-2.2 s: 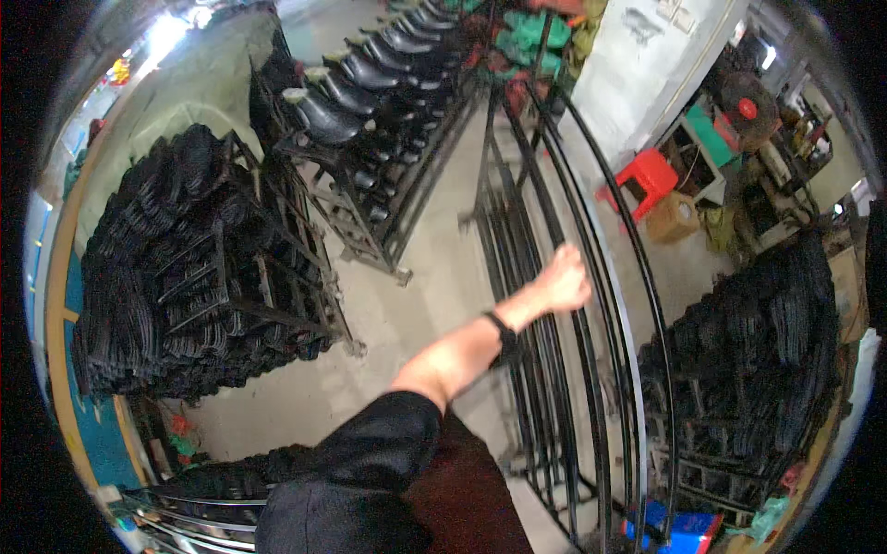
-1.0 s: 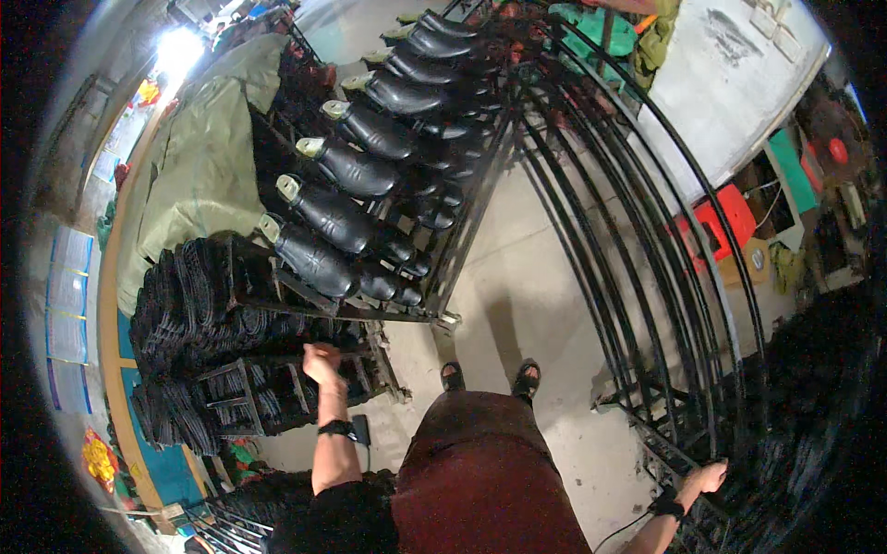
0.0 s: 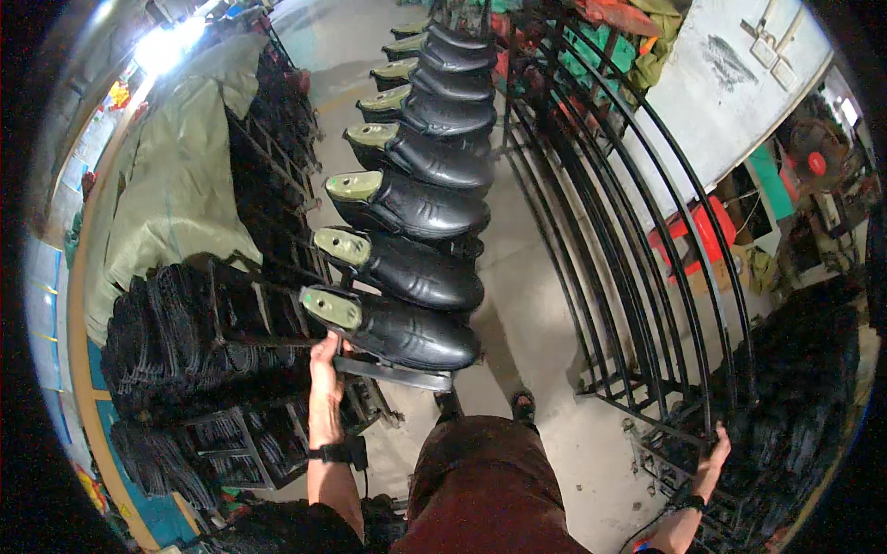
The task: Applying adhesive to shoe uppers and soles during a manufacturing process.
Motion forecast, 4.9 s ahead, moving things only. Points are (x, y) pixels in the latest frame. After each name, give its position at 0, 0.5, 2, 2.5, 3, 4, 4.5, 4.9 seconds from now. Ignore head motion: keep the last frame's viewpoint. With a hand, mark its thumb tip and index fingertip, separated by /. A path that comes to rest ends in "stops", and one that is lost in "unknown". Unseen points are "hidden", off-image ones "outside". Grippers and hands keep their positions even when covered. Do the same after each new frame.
empty black metal rack: (631, 235) (618, 192) (413, 23) stops
wheeled rack loaded with black shoes: (416, 201) (440, 223) (444, 179) (475, 230) (387, 229) (451, 274) (456, 366) (467, 427)
left hand: (333, 330)/(344, 344) (418, 398)/(410, 379) (399, 187)/(420, 183) (384, 247)/(408, 241) (284, 152)/(285, 150) (333, 121)/(337, 108) (352, 129)/(365, 121) (373, 140)/(387, 131)
right hand: (727, 421)/(719, 421) (733, 396)/(717, 402) (532, 399)/(531, 400) (575, 480)/(583, 455) (527, 514)/(510, 487) (548, 543)/(530, 527) outside outside

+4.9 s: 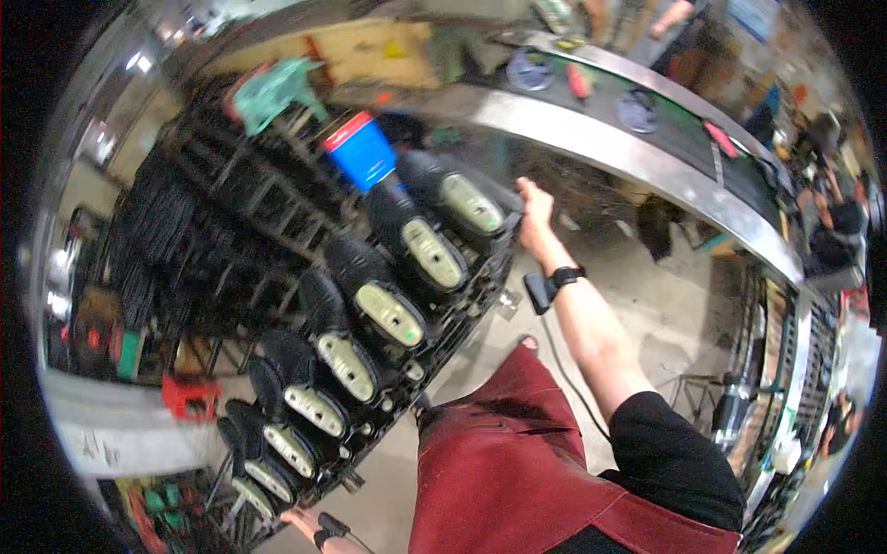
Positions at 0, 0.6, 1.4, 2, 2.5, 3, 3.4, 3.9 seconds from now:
wheeled rack loaded with black shoes: (367, 346) (559, 338) (763, 350) (812, 320) (821, 296) (820, 283) (764, 276) (798, 297)
left hand: (302, 514)/(291, 507) (295, 474)/(278, 461) (520, 398)/(498, 383) (656, 355)/(642, 346) (651, 387)/(633, 377) (685, 364)/(670, 366) (722, 349)/(713, 354) (763, 372)/(759, 374)
right hand: (525, 178)/(522, 188) (726, 259)/(720, 269) (798, 356)/(793, 357) (814, 373)/(812, 371) (822, 365)/(824, 365) (834, 331)/(830, 332) (775, 418)/(770, 428) (744, 471)/(734, 474)

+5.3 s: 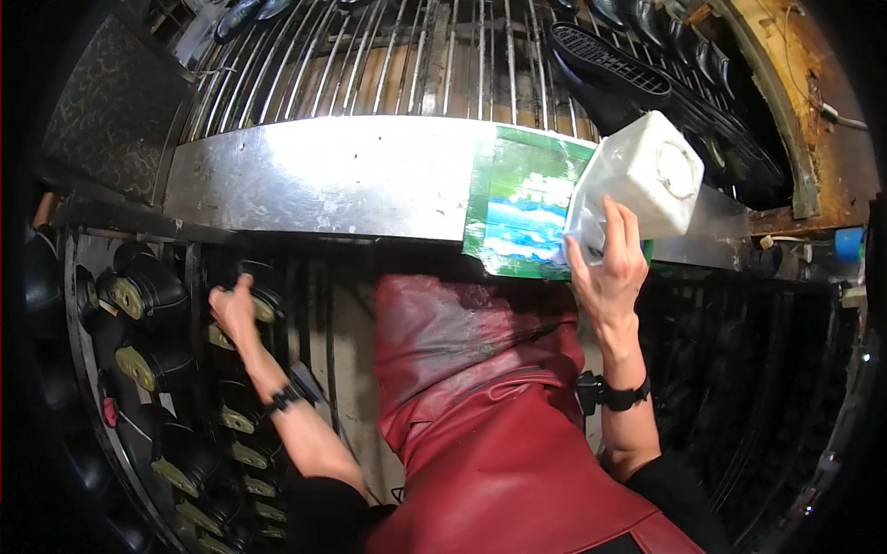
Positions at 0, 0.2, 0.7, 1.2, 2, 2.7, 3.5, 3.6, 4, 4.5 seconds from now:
white glue brush with black bristles: hidden (614, 242) (619, 284) (556, 267) (515, 211) (505, 188) (508, 415) (544, 363) (564, 352) (590, 215)
black shoe on last with pink insole: (254, 289) (293, 320) (376, 276) (432, 289) (431, 286) (430, 291) (436, 291) (439, 293) (449, 276) (451, 186)
left hand: (247, 275)/(226, 285) (270, 324)/(271, 305) (388, 254)/(372, 214) (413, 285)/(414, 274) (421, 286)/(422, 275) (420, 284)/(420, 273) (416, 271)/(422, 250) (416, 269)/(424, 246) (424, 250)/(430, 213) (429, 218)/(440, 150)
right hand: (587, 235)/(614, 206) (615, 237)/(624, 236) (616, 283)/(622, 284) (563, 269)/(565, 263) (511, 209)/(514, 204) (497, 185)/(502, 185) (518, 419)/(502, 399) (537, 382)/(523, 360) (550, 368)/(549, 342) (577, 238)/(578, 206)

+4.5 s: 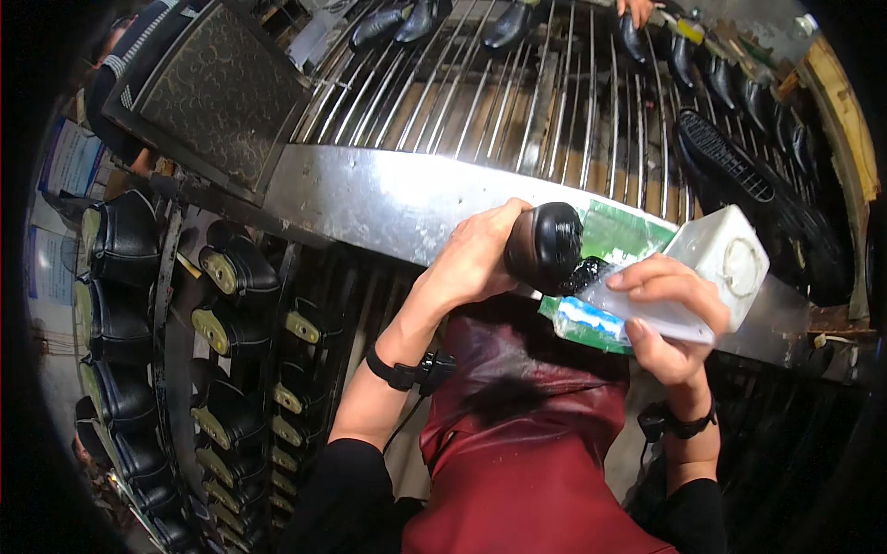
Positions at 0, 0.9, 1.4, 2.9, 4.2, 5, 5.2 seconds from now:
white glue brush with black bristles: (644, 302) (668, 343) (644, 360) (628, 325) (686, 338) (611, 338) (573, 324)
black shoe on last with pink insole: (542, 247) (541, 338) (545, 342) (542, 319) (520, 127) stops
black shoe on last with pink insole: (313, 321) (313, 321) (313, 321) (313, 321) (324, 335) (511, 333) (504, 332)
left hand: (517, 271)/(538, 213) (511, 372)/(519, 317) (510, 361)/(530, 319) (496, 309)/(532, 302) (301, 317)/(295, 324) (493, 330)/(496, 319) (487, 329)/(490, 320)
right hand: (630, 319)/(636, 292) (690, 337)/(674, 340) (652, 360)/(644, 357) (644, 313)/(636, 305) (691, 337)/(691, 333) (626, 330)/(618, 327) (581, 317)/(578, 312)

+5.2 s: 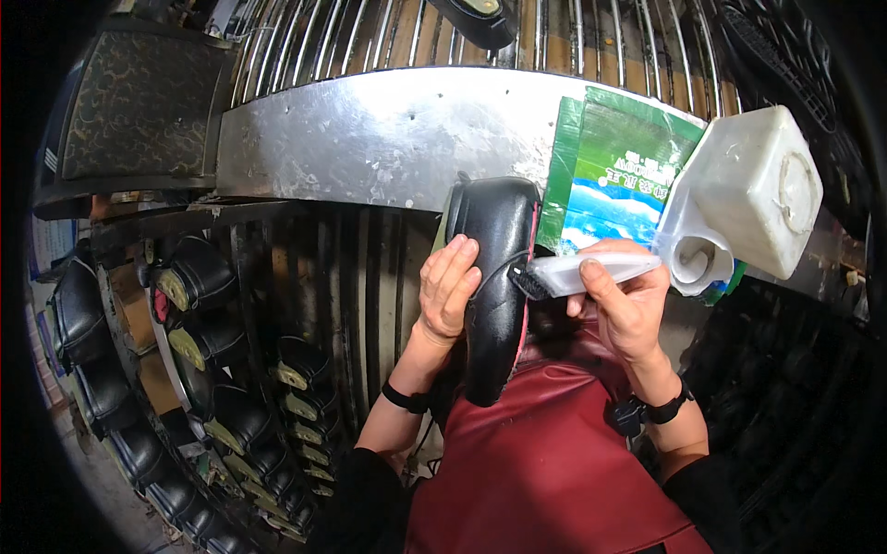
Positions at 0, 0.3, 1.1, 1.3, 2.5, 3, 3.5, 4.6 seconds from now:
white glue brush with black bristles: (582, 273) (586, 181) (630, 353) (617, 387) (711, 292) (710, 281) (604, 414) (728, 407)
black shoe on last with pink insole: (495, 284) (494, 287) (514, 285) (513, 280) (524, 257) (561, 316) (536, 298) (573, 266)
left hand: (475, 278)/(475, 270) (476, 277)/(477, 267) (486, 255)/(491, 221) (487, 250)/(488, 206) (489, 312)/(486, 234) (516, 358)/(530, 281) (493, 295)/(519, 250) (568, 282)/(582, 237)
right hand: (592, 264)/(587, 254) (584, 173)/(581, 176) (636, 364)/(621, 338) (618, 396)/(611, 373) (712, 288)/(713, 281) (738, 278)/(719, 274) (595, 417)/(602, 401) (719, 437)/(722, 384)

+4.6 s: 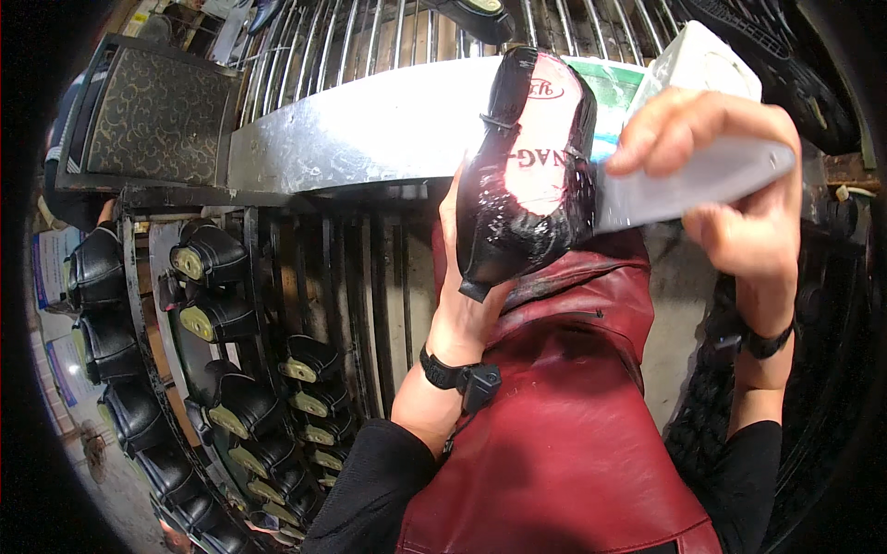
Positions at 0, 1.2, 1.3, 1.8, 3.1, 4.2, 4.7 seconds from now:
white glue brush with black bristles: (679, 180) (650, 150) (656, 151) (663, 171) (537, 120) (598, 254) (611, 177)
black shoe on last with pink insole: (527, 169) (409, 27) (428, 27) stops
black shoe on last with pink insole: (209, 256) (209, 256) (209, 256) (231, 259) (480, 237) (497, 230) (492, 164)
left hand: (524, 180)/(530, 147) (385, 21)/(366, 41) (311, 125)/(295, 126) (207, 243)/(202, 251) (465, 229)/(463, 214) (461, 206)/(464, 167) (448, 166)/(453, 108)
right hand: (691, 215)/(660, 163) (679, 145)/(660, 139) (691, 150)/(670, 138) (684, 173)/(679, 159) (536, 118)/(538, 120) (610, 260)/(596, 243) (629, 215)/(603, 166)

